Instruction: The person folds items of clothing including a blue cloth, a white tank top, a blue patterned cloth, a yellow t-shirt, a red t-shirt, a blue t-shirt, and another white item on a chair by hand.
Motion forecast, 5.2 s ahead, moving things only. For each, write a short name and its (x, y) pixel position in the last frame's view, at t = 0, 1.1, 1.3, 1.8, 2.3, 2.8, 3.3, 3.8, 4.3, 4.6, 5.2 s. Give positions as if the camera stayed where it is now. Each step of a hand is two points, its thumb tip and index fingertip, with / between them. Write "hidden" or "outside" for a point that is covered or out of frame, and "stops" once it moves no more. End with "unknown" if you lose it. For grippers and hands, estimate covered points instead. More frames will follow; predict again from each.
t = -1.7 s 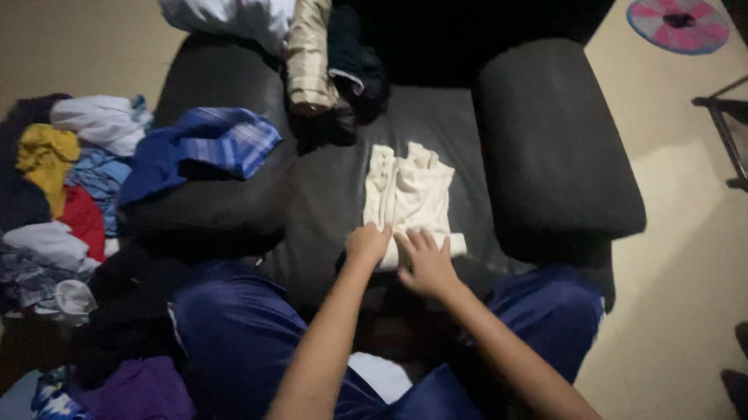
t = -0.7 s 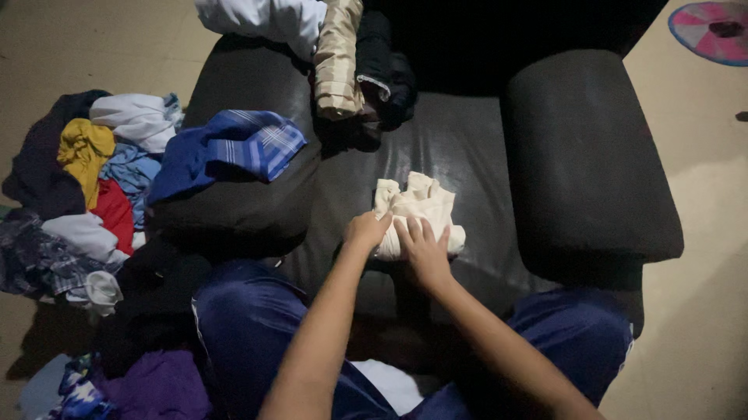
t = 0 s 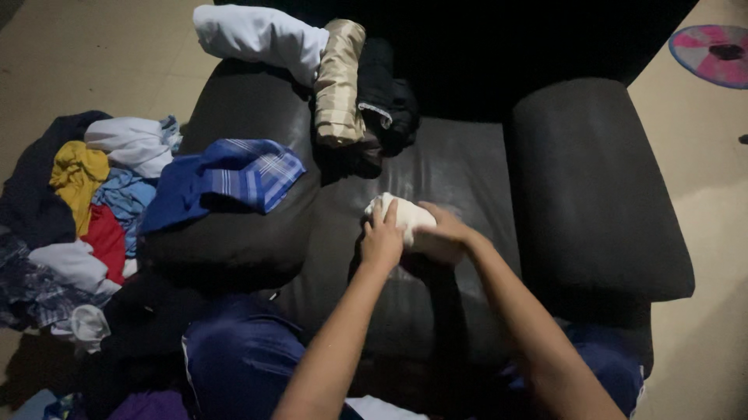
cream garment: (409, 223) (445, 109) (443, 109) stops
blue cloth with striped border: (227, 181) (227, 181) (227, 181) (244, 172) (302, 238) (398, 318) (406, 318) (408, 260) (453, 185) (420, 228) (419, 242)
left hand: (405, 228)/(388, 199) (393, 120)/(397, 95) (396, 134)/(397, 103) (302, 217)/(304, 209) (269, 204)/(286, 197) (387, 297)/(404, 287) (398, 297)/(397, 283) (326, 209)/(332, 189) (328, 211)/(347, 215) (360, 268)/(347, 260) (350, 267)/(331, 250)
right hand: (420, 230)/(420, 207) (445, 127)/(467, 105) (443, 126)/(466, 104) (294, 197)/(301, 180) (409, 325)/(407, 319) (424, 300)/(416, 280) (417, 301)/(411, 302) (527, 203)/(522, 204) (568, 259)/(564, 252) (471, 287)/(485, 258) (409, 281)/(415, 258)

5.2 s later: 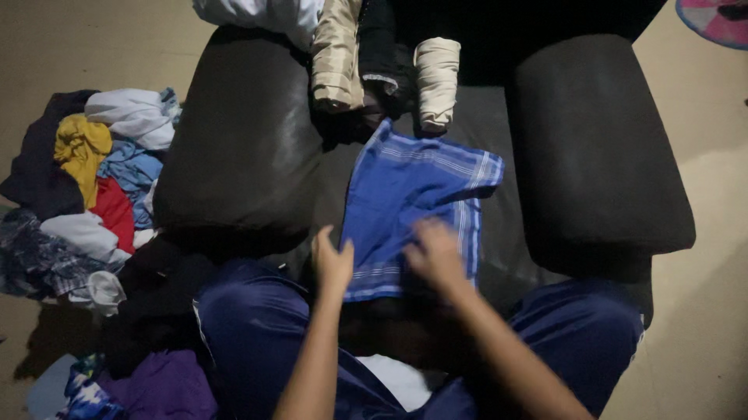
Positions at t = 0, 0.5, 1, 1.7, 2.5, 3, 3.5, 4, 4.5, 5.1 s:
blue cloth with striped border: (415, 212) (407, 230) (424, 227) (427, 218) (426, 206) (428, 214) (429, 207) (423, 205) (424, 204) (416, 206)
left hand: (349, 242)/(330, 227) (360, 186)/(359, 191) (424, 147)/(403, 113) (401, 307)/(412, 275) (405, 266)/(410, 257) (410, 272)/(412, 259) (411, 257)/(409, 239) (402, 230)/(402, 224) (404, 216)/(404, 215) (406, 204)/(407, 204)
right hand: (406, 253)/(411, 231) (353, 314)/(346, 297) (415, 303)/(414, 296) (443, 278)/(474, 255) (426, 266)/(427, 243) (420, 255)/(417, 245) (431, 252)/(424, 240) (417, 243)/(412, 226) (419, 234)/(415, 215) (419, 228)/(420, 208)

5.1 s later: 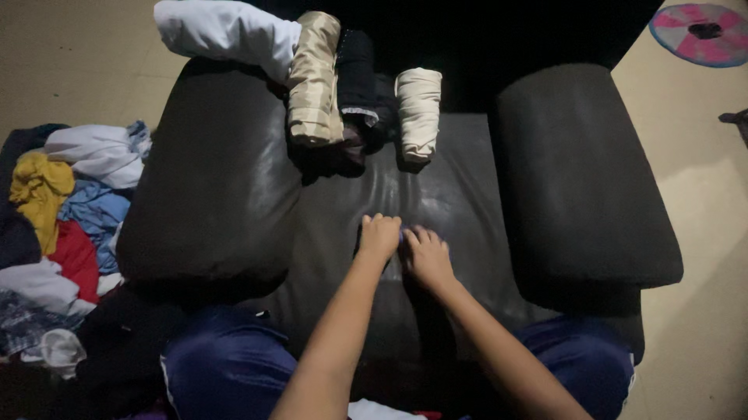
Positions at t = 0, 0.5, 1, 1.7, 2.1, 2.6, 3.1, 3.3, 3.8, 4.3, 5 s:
blue cloth with striped border: (403, 234) (391, 130) (392, 61) (395, 82) stops
white tank top: (37, 287) (37, 287) (37, 287) (37, 287) (37, 287) (40, 284) (50, 281) (170, 258) (353, 280) (388, 273) (427, 261)
left hand: (394, 227)/(394, 226) (397, 172)/(388, 153) (363, 164)/(359, 149) (219, 309)/(191, 298) (178, 300)/(170, 303) (111, 286)/(99, 280) (184, 259)/(182, 248) (254, 274)/(266, 260) (333, 252)/(337, 243) (361, 259)/(364, 252) (334, 258)/(338, 244)
right hand: (408, 253)/(408, 233) (403, 168)/(412, 157) (387, 123)/(396, 95) (228, 306)/(217, 288) (198, 333)/(180, 312) (182, 314)/(158, 293) (151, 274)/(146, 253) (256, 242)/(250, 209) (442, 239)/(445, 228) (422, 285)/(430, 262) (476, 254)/(496, 231)

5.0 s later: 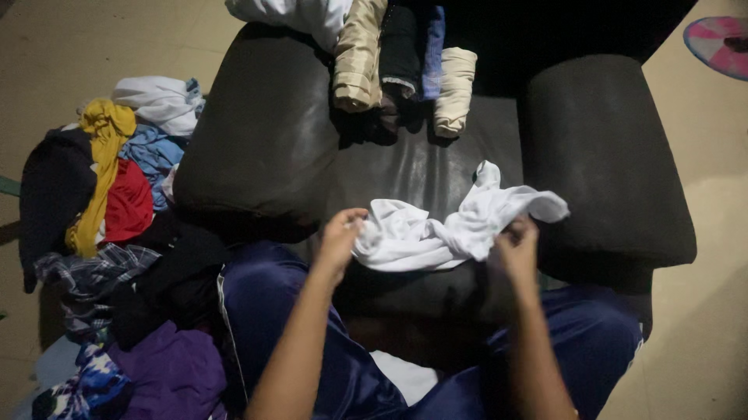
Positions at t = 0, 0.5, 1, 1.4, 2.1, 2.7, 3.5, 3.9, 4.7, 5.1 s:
white tank top: (450, 228) (444, 248) (455, 242) (486, 319) (433, 249) (456, 243) (413, 253) (411, 250) (439, 258) (456, 232)
left hand: (362, 225)/(366, 212) (407, 286)/(403, 255) (387, 241)/(399, 244) (458, 343)/(458, 341) (360, 203)/(333, 177) (415, 267)/(417, 232) (358, 224)/(373, 194) (450, 267)/(448, 237) (432, 265)/(454, 260) (398, 259)/(385, 264)
right hand: (495, 233)/(516, 213) (468, 223)/(466, 212) (465, 252)/(490, 244) (452, 221)/(450, 202) (504, 212)/(482, 204) (496, 213)/(475, 206) (489, 221)/(468, 232) (482, 267)/(460, 211) (527, 252)/(502, 177) (599, 213)/(573, 185)

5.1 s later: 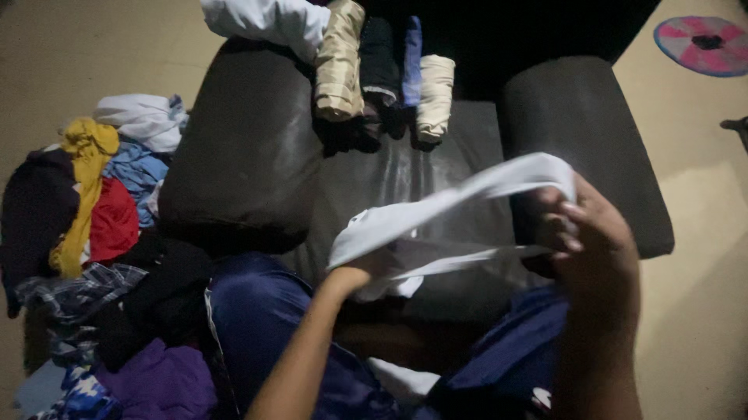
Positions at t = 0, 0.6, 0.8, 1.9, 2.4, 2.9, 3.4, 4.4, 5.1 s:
white tank top: (438, 228) (443, 234) (430, 245) (447, 245) (425, 203) (451, 191) (418, 222) (427, 212) (426, 189)
left hand: (386, 258)/(375, 264) (321, 241)/(323, 221) (326, 239)/(303, 216) (330, 325)/(330, 307) (319, 184)/(314, 175) (306, 264)/(303, 255) (333, 209)/(322, 192) (361, 244)/(357, 225) (287, 156)/(255, 126)
right hand: (569, 203)/(546, 177) (583, 199)/(587, 153) (553, 243)/(537, 192) (606, 284)/(589, 273) (549, 168)/(547, 158) (659, 241)/(648, 233) (512, 191)/(513, 176) (537, 202)/(532, 204) (601, 140)/(592, 138)

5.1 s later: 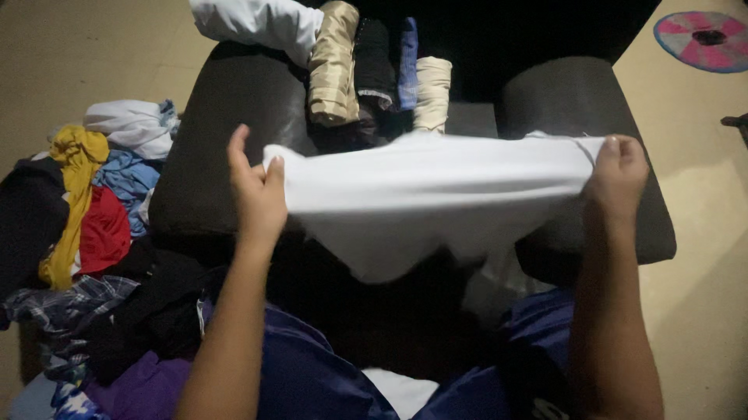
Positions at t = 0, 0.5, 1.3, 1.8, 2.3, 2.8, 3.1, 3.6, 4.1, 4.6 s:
white tank top: (427, 196) (422, 158) (414, 215) (420, 216) (404, 226) (413, 228) (417, 231) (419, 209) stops
left hand: (282, 163)/(247, 132) (297, 73)/(260, 42) (344, 242)/(328, 225) (356, 188)/(330, 178) (338, 168)/(330, 165) (441, 187)/(429, 153) (383, 301)/(389, 273) (380, 240)/(376, 229) (402, 253)/(409, 240) (404, 224)/(406, 223)
right hand: (607, 143)/(598, 141) (602, 76)/(594, 71) (443, 258)/(445, 242) (339, 285)/(331, 269) (336, 300)/(327, 298) (448, 294)/(455, 281) (435, 297)/(443, 268) (447, 253)/(461, 232) (424, 239)/(424, 235) (420, 240)/(414, 218)

